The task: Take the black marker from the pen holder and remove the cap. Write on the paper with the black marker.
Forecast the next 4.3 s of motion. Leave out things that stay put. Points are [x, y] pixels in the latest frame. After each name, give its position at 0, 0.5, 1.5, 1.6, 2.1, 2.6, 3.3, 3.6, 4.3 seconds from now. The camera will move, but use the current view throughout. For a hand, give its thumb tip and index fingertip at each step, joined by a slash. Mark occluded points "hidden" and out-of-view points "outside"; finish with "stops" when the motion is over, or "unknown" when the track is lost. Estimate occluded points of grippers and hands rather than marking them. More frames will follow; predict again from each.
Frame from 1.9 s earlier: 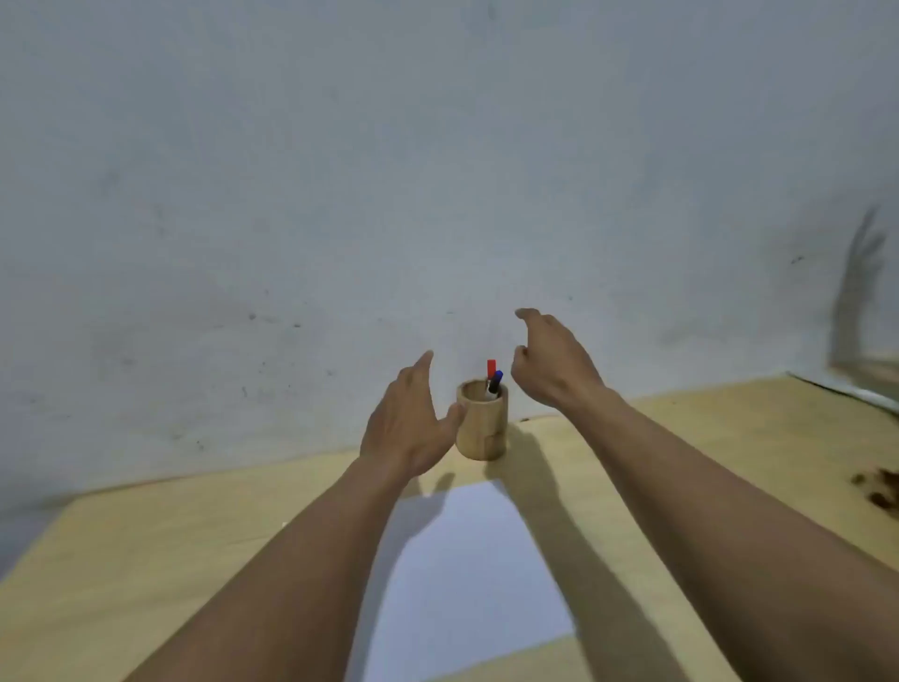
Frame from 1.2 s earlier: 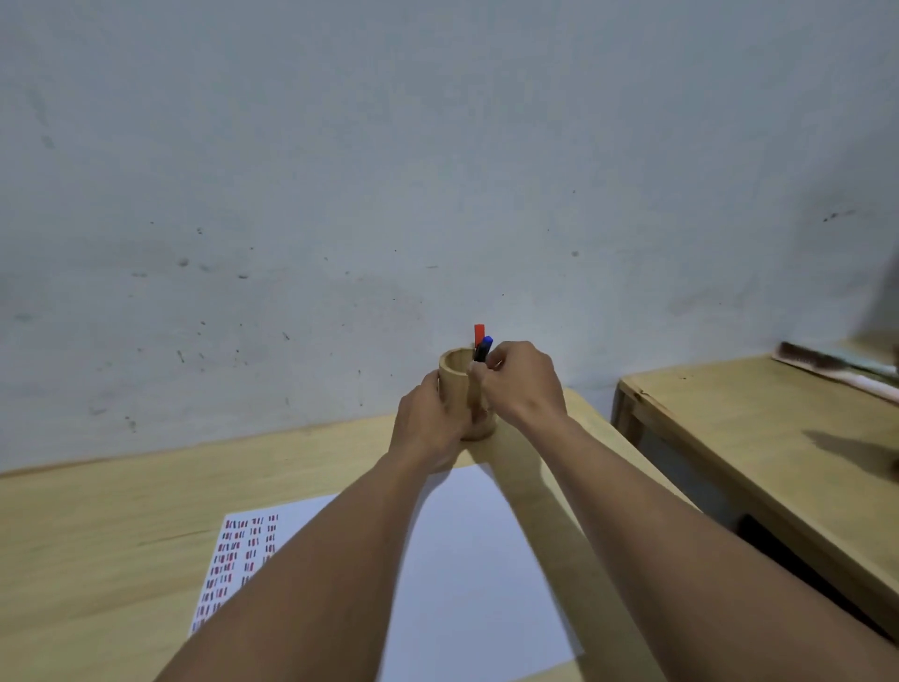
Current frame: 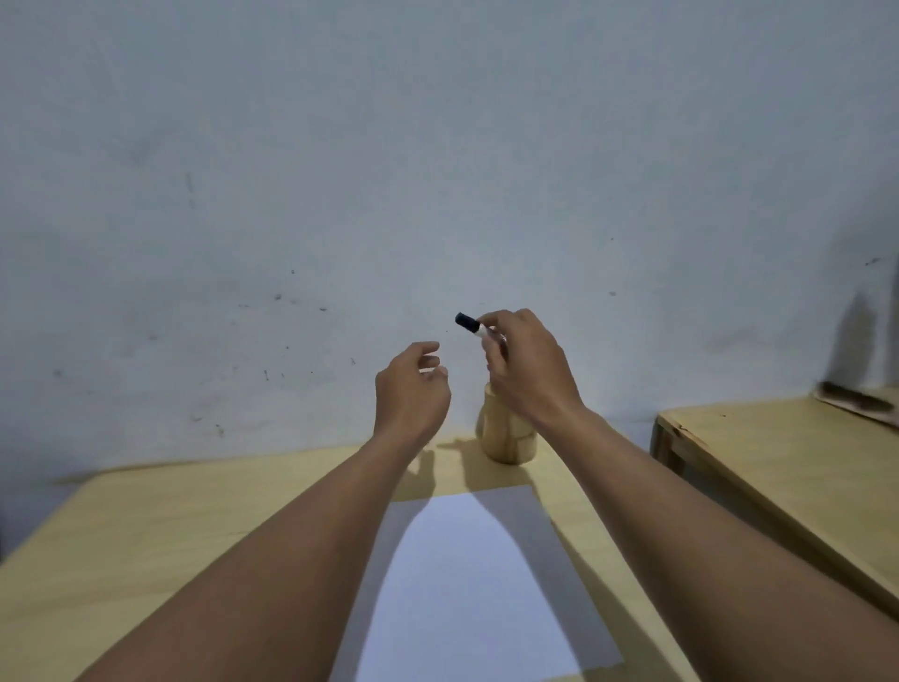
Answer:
black marker with white barrel: [489, 335] [412, 354] [369, 404] [364, 410] [366, 409] [360, 432] [366, 478] [365, 523] [361, 550]
black marker cap: [466, 322] [377, 356] [308, 402] [306, 407] [303, 414] [267, 496] [264, 529] stops
left hand: [433, 368]/[436, 343] [380, 358]/[385, 353] [302, 396]/[312, 401] [299, 398]/[309, 406] [304, 411]/[315, 414] [265, 496]/[268, 486] [238, 547]/[233, 540] [247, 580]/[250, 545] [253, 591]/[248, 542]
right hand: [489, 328]/[479, 322] [417, 347]/[422, 345] [340, 385]/[329, 402] [339, 390]/[330, 406] [341, 397]/[331, 410] [336, 428]/[327, 442] [346, 479]/[347, 492] [338, 536]/[350, 551] [337, 568]/[365, 587]

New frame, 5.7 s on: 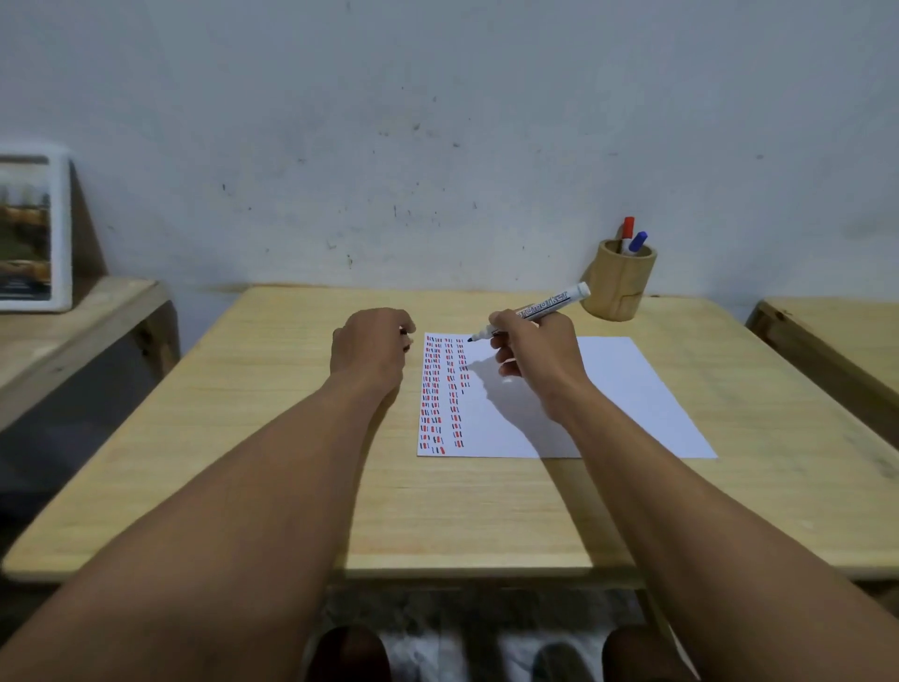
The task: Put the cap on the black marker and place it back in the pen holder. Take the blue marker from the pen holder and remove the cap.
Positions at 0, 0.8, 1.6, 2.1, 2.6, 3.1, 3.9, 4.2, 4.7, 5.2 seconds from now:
black marker with white barrel: [530, 314] [579, 269] [589, 242] [593, 243] [675, 205] [650, 226] [644, 244] stops
black marker cap: [405, 332] [506, 267] [536, 230] [574, 213] [698, 154] [666, 190] [651, 227] stops
blue marker with white barrel: [629, 253] [629, 253] [629, 253] [629, 253] [629, 253] [629, 253] [629, 253] [627, 252] [637, 222] [584, 169]
blue marker cap: [638, 242] [638, 242] [638, 242] [638, 242] [638, 242] [638, 242] [638, 242] [633, 239] [646, 182] [572, 163]
left hand: [395, 335]/[409, 330] [499, 256]/[509, 255] [526, 218]/[548, 221] [555, 195]/[565, 224] [624, 274]/[589, 242] [633, 287]/[607, 263] [624, 293]/[606, 266] [626, 292]/[608, 271] [588, 272]/[572, 235] [561, 151]/[558, 148]
right hand: [498, 320]/[491, 334] [538, 257]/[535, 270] [575, 251]/[567, 238] [599, 248]/[596, 262] [685, 190]/[683, 185] [657, 212]/[657, 213] [647, 254]/[638, 256] [629, 251]/[620, 252] [641, 200]/[643, 202] [583, 168]/[574, 163]

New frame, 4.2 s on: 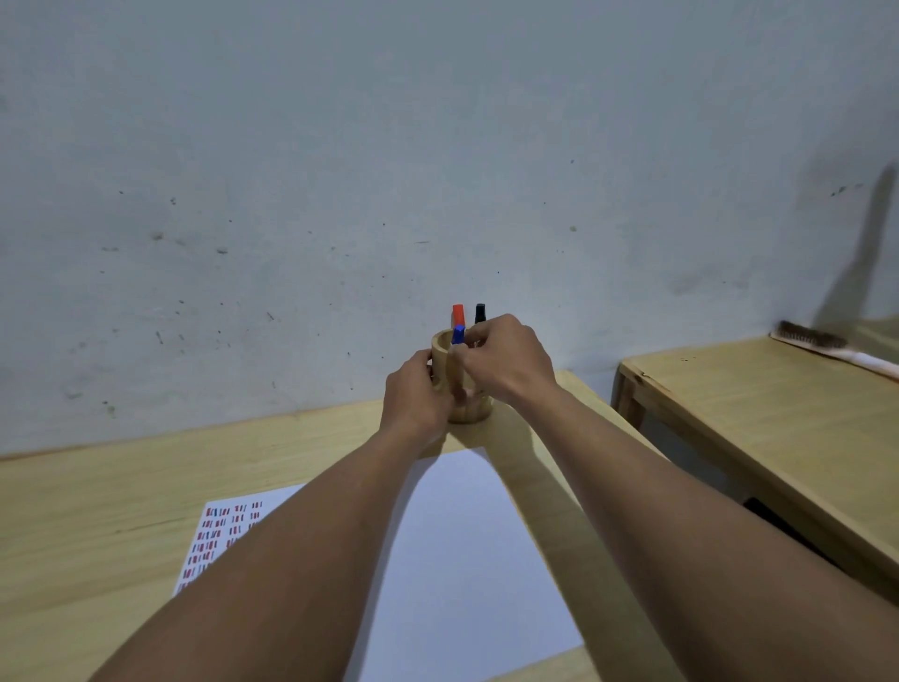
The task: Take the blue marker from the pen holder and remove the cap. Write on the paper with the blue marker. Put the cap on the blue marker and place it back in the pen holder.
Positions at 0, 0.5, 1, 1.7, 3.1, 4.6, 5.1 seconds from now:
blue marker with white barrel: [458, 347] [450, 320] [333, 283] [282, 335] [272, 491] [307, 512] [306, 480]
blue marker cap: [458, 335] [443, 276] [301, 282] [138, 349] [94, 599] [94, 599] [126, 564]
left hand: [469, 391]/[448, 367] [418, 377]/[396, 333] [291, 266]/[298, 258] [159, 337]/[177, 339] [106, 594]/[107, 566] [108, 583]/[86, 539] [122, 535]/[143, 531]
right hand: [459, 347]/[452, 347] [447, 296]/[452, 296] [332, 281]/[329, 274] [200, 333]/[180, 350] [210, 534]/[226, 540] [242, 553]/[271, 563] [255, 504]/[242, 523]

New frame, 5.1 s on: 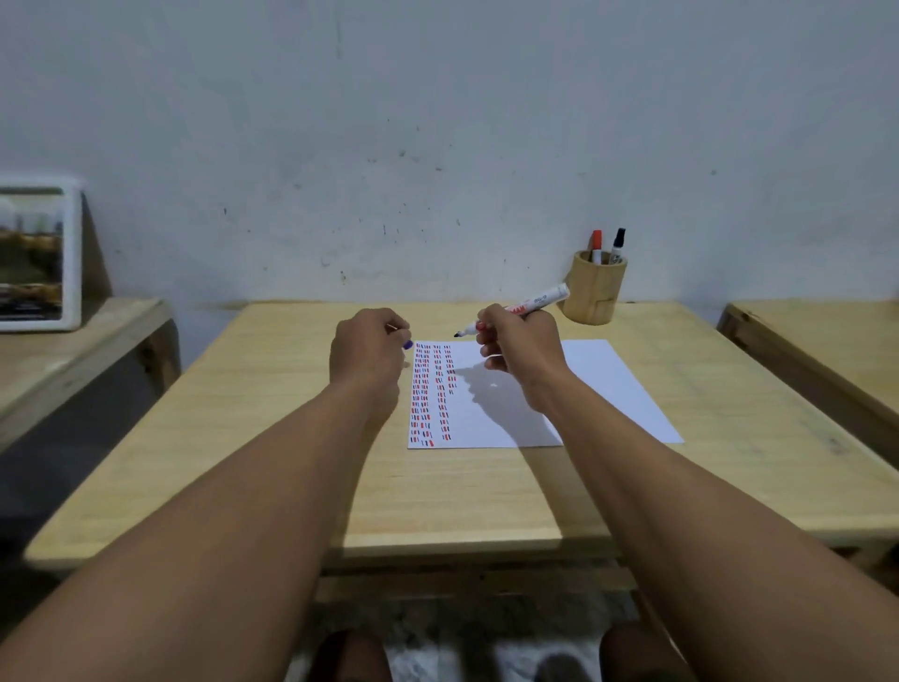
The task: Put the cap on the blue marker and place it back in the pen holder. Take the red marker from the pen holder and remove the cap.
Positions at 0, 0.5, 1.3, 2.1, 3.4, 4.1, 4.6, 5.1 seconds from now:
blue marker with white barrel: [515, 311] [561, 267] [557, 264] [631, 226] [593, 249] stops
blue marker cap: [407, 343] [481, 275] [510, 255] [626, 181] [593, 233] stops
red permanent marker: [596, 256] [596, 256] [596, 256] [596, 256] [596, 256] [599, 252] [602, 249] [618, 200]
red marker cap: [596, 239] [596, 239] [596, 239] [596, 239] [596, 239] [596, 239] [602, 224] [609, 154]
left hand: [398, 332]/[408, 333] [472, 265]/[477, 270] [497, 237]/[506, 244] [574, 257]/[554, 244] [601, 288]/[587, 268] [604, 288]/[588, 268] [606, 288]/[588, 266] [561, 250]/[549, 223]
right hand: [485, 319]/[477, 328] [518, 268]/[516, 277] [534, 253]/[604, 265] [622, 218]/[616, 237] [629, 220]/[622, 220] [604, 248]/[600, 251] [604, 241]/[601, 244] [610, 166]/[613, 159]

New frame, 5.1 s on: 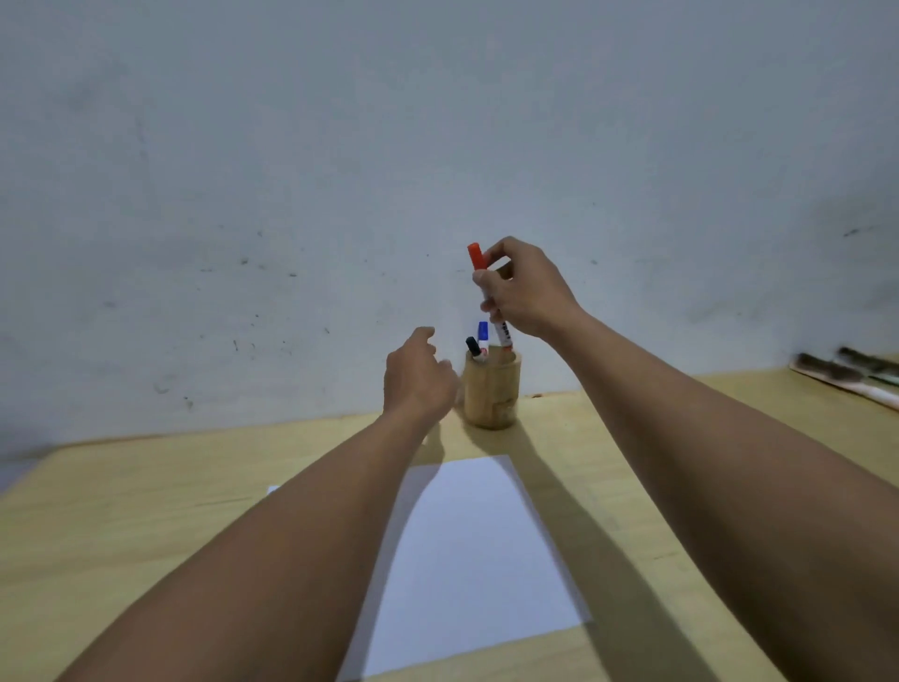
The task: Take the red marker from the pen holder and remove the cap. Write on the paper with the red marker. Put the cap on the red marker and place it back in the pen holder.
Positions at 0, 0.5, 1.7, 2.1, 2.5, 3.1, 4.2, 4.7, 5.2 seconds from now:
red permanent marker: [493, 304] [429, 320] [329, 375] [341, 372] [328, 421] [340, 523] [340, 522] [353, 488] [352, 461]
red marker cap: [476, 256] [408, 315] [255, 374] [228, 387] [208, 522] [225, 540] [225, 540] [225, 540] [229, 479]
left hand: [441, 360]/[427, 327] [396, 303]/[409, 310] [250, 351]/[266, 377] [222, 359]/[235, 390] [214, 507]/[214, 499] [204, 561]/[185, 523] [217, 592]/[205, 540] [224, 534]/[208, 502] [219, 460]/[234, 462]
right hand: [479, 268]/[482, 259] [427, 316]/[426, 309] [287, 368]/[272, 376] [305, 370]/[297, 374] [299, 436]/[290, 450] [310, 538]/[319, 561] [310, 545]/[324, 569] [308, 505]/[332, 507] [327, 455]/[315, 472]

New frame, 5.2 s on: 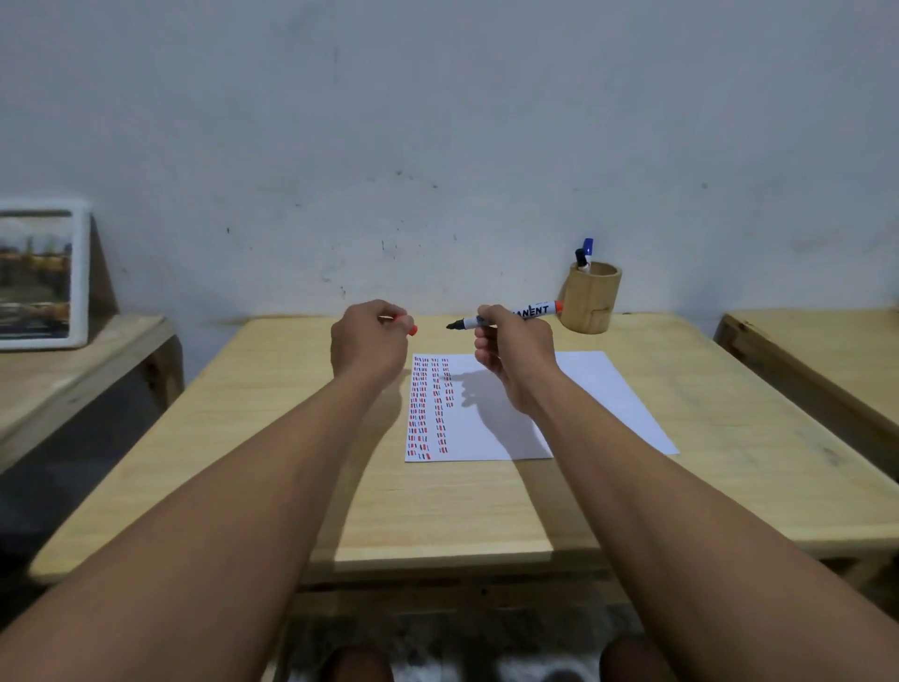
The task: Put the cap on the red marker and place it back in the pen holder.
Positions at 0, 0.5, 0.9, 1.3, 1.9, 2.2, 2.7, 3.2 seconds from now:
red permanent marker: [506, 316] [524, 279] [537, 269] [534, 279] [557, 264] [599, 254] [623, 229] [601, 270]
red marker cap: [410, 328] [460, 283] [473, 266] [489, 267] [537, 233] [600, 206] [642, 192] [604, 251]
left hand: [402, 315]/[410, 318] [454, 269]/[455, 276] [466, 254]/[467, 263] [479, 249]/[487, 254] [533, 209]/[528, 208] [531, 249]/[538, 242] [605, 303]/[573, 279] [605, 291]/[579, 283]
right hand: [481, 316]/[474, 326] [491, 274]/[489, 283] [505, 259]/[502, 270] [506, 266]/[517, 284] [552, 266]/[554, 275] [595, 246]/[594, 252] [631, 224]/[629, 217] [604, 267]/[607, 280]

